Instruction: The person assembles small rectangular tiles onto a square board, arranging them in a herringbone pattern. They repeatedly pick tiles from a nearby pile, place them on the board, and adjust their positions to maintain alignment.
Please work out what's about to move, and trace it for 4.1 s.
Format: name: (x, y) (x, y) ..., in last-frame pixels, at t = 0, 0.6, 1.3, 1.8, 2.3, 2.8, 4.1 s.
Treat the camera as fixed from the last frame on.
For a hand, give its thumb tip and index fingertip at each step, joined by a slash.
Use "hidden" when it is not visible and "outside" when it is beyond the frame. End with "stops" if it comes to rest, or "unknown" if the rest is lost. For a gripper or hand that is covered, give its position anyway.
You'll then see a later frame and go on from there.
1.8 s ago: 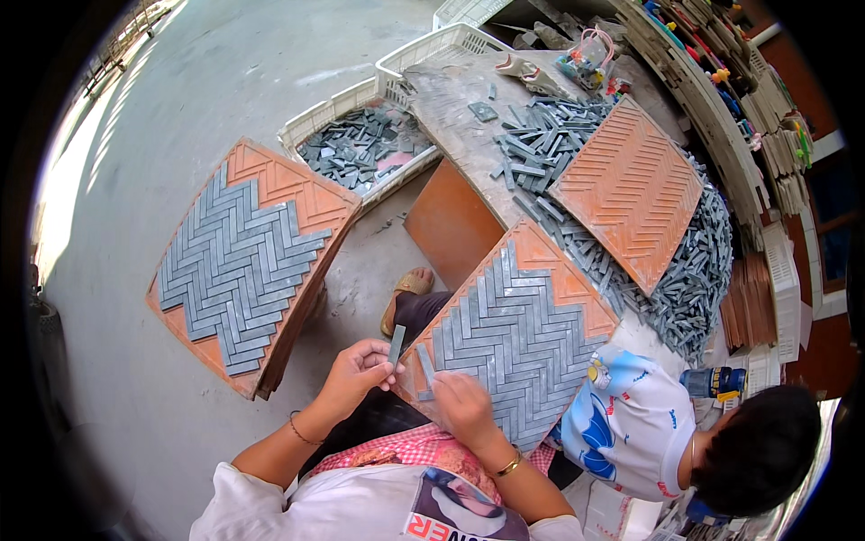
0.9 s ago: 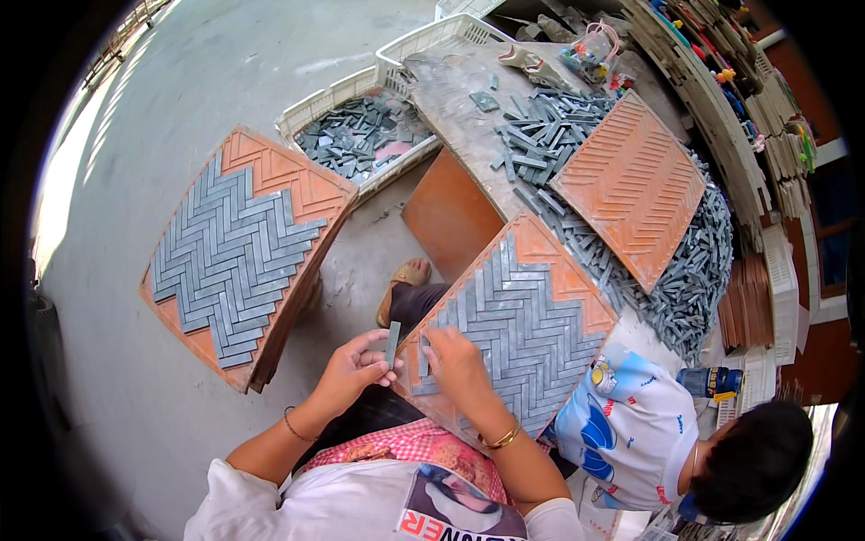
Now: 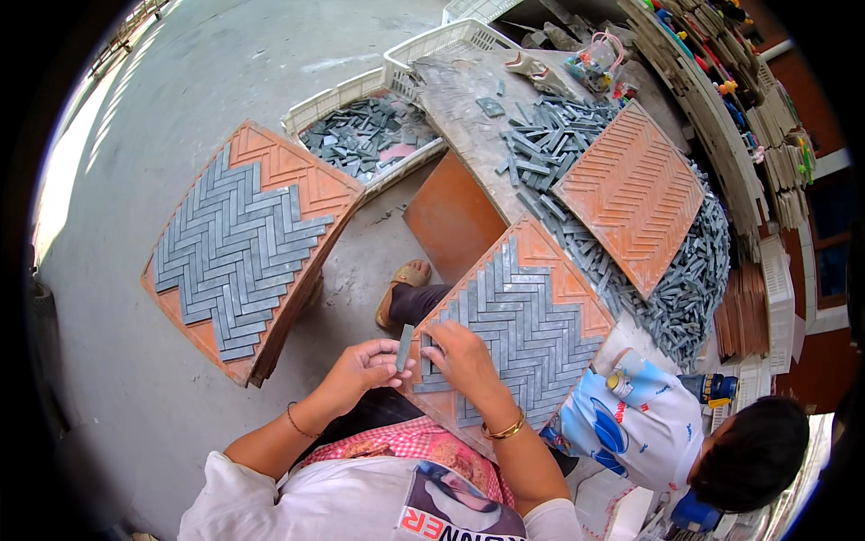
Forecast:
left hand: (395, 366)/(405, 350) (390, 365)/(399, 349) (390, 356)/(402, 352) (385, 364)/(391, 350) (393, 372)/(398, 352) (455, 372)/(464, 316) (428, 305)/(421, 303)
right hand: (428, 355)/(428, 333) (430, 358)/(425, 333) (434, 342)/(436, 337) (414, 396)/(417, 379) (416, 384)/(420, 369) (519, 380)/(525, 373) (517, 435)/(523, 430)

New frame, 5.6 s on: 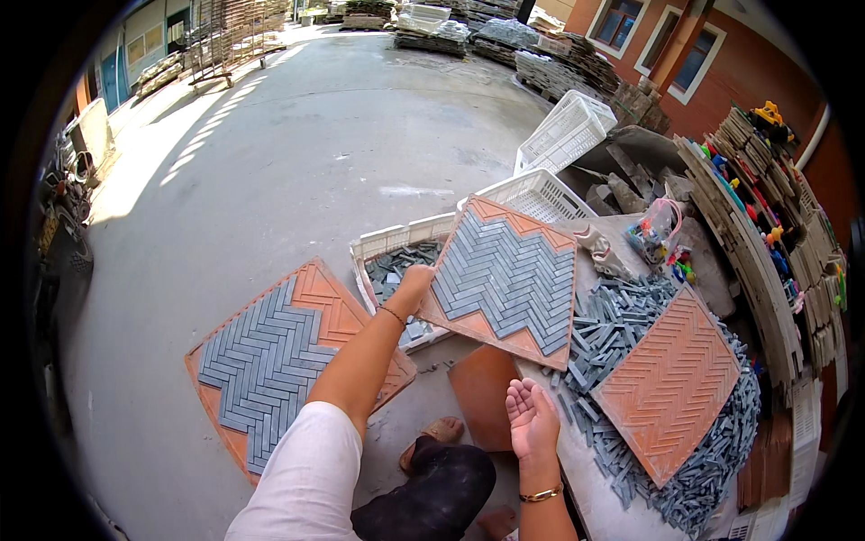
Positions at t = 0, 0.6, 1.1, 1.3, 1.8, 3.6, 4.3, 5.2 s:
orange board with gray herringbone tiles: (281, 368) (297, 370) (293, 376) (294, 375) (316, 414) (550, 534) (538, 531) outside
empty orange herringbone mold board: (670, 383) (670, 383) (670, 383) (670, 383) (670, 383) (670, 383) (670, 383) (688, 409)
left hand: (434, 269)/(437, 281) (225, 324)/(227, 330) (223, 316)/(221, 327) (224, 302)/(220, 318) (201, 324)/(218, 345) outside/(539, 533) outside (522, 436)/(527, 405)
right hand: (534, 386)/(521, 382) (316, 470)/(315, 465) (309, 453)/(313, 452) (311, 439)/(315, 438) (352, 452)/(339, 448) outside/(618, 539) (629, 505)/(639, 499) (653, 519)/(649, 519)

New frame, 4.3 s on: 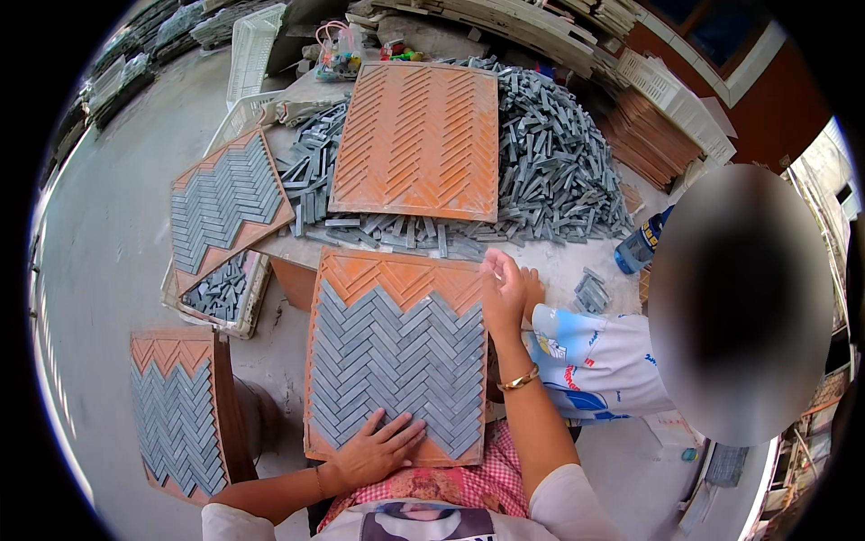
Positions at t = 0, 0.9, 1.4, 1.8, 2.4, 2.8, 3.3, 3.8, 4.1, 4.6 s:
orange board with gray herringbone tiles: (397, 360) (380, 420) (380, 420) (380, 420) (380, 420) (380, 420) (380, 420) hidden hidden hidden
empty orange herringbone mold board: (418, 138) (423, 141) (394, 208) (410, 213) (483, 66) (426, 185) (376, 350) (395, 366) stops
left hand: (409, 461)/(420, 432) (267, 301)/(258, 275) (280, 314)/(284, 308) (281, 319)/(291, 313) (232, 161)/(264, 152) (199, 181)/(273, 215) (280, 369)/(292, 329) (311, 390)/(315, 367) (311, 397)/(315, 375) (318, 399)/(306, 371)
right hand: (487, 265)/(496, 251) (517, 258)/(517, 261) (512, 328)/(511, 329) (535, 294)/(524, 280) (628, 222)/(635, 179) (571, 256)/(578, 232) (530, 330)/(512, 308) (486, 387)/(502, 348) (481, 393)/(497, 357) (472, 387)/(498, 356)

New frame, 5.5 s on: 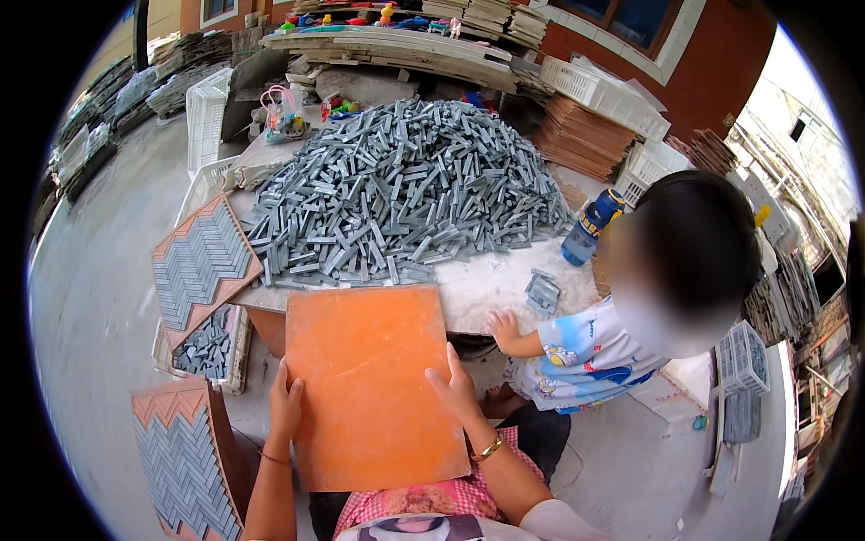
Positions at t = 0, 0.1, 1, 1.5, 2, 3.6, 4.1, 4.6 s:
empty orange herringbone mold board: (373, 385) (375, 383) (375, 385) (364, 387) (369, 388) (406, 356) (401, 350) (413, 348)
left hand: (299, 378)/(287, 353) (299, 378)/(288, 354) (304, 425)/(307, 411) (303, 438)/(308, 435) (312, 482)/(293, 456) (304, 315)/(294, 297) (318, 297)/(314, 278) (328, 294)/(324, 284)
right hand: (427, 371)/(451, 343) (429, 371)/(453, 341) (441, 398)/(442, 383) (443, 403)/(436, 393) (442, 474)/(468, 420) (425, 351)/(447, 326) (376, 308)/(393, 283) (390, 312)/(406, 288)

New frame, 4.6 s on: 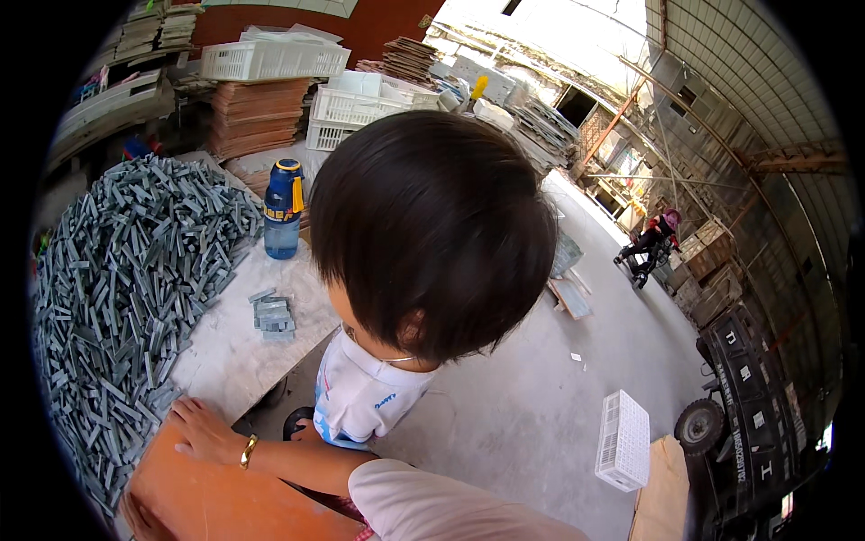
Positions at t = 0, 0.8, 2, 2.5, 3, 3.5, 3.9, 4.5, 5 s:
empty orange herringbone mold board: (216, 498) (234, 492) stops

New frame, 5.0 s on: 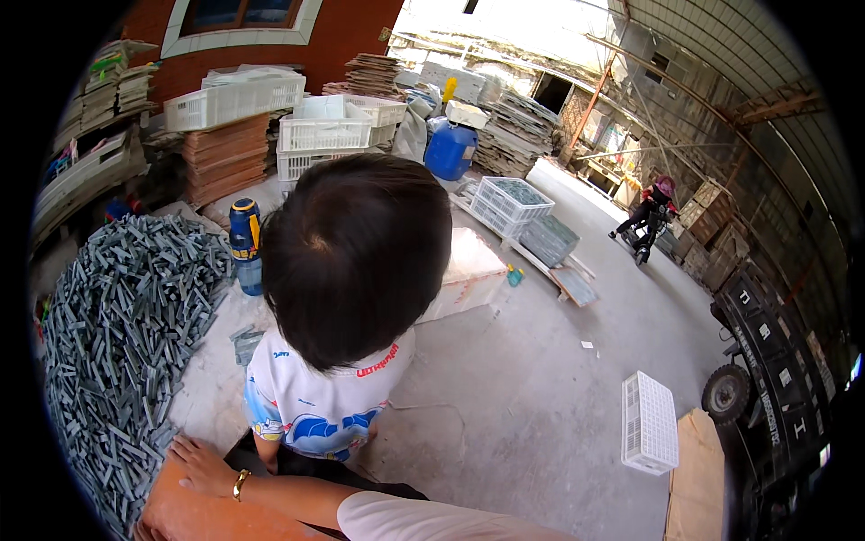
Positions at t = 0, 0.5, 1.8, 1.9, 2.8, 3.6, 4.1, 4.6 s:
empty orange herringbone mold board: (214, 514) (214, 514) (214, 514) (214, 514) outside outside outside outside
left hand: (153, 521)/(150, 521) (152, 518)/(143, 513) (149, 524)/(137, 510) (152, 528)/(139, 513) outside outside outside outside
right hand: (186, 486)/(172, 449) (185, 487)/(172, 450) (191, 489)/(173, 450) (198, 492)/(176, 450) (272, 497)/(268, 495) (277, 479)/(273, 483) (274, 482)/(270, 484) (234, 470)/(234, 475)

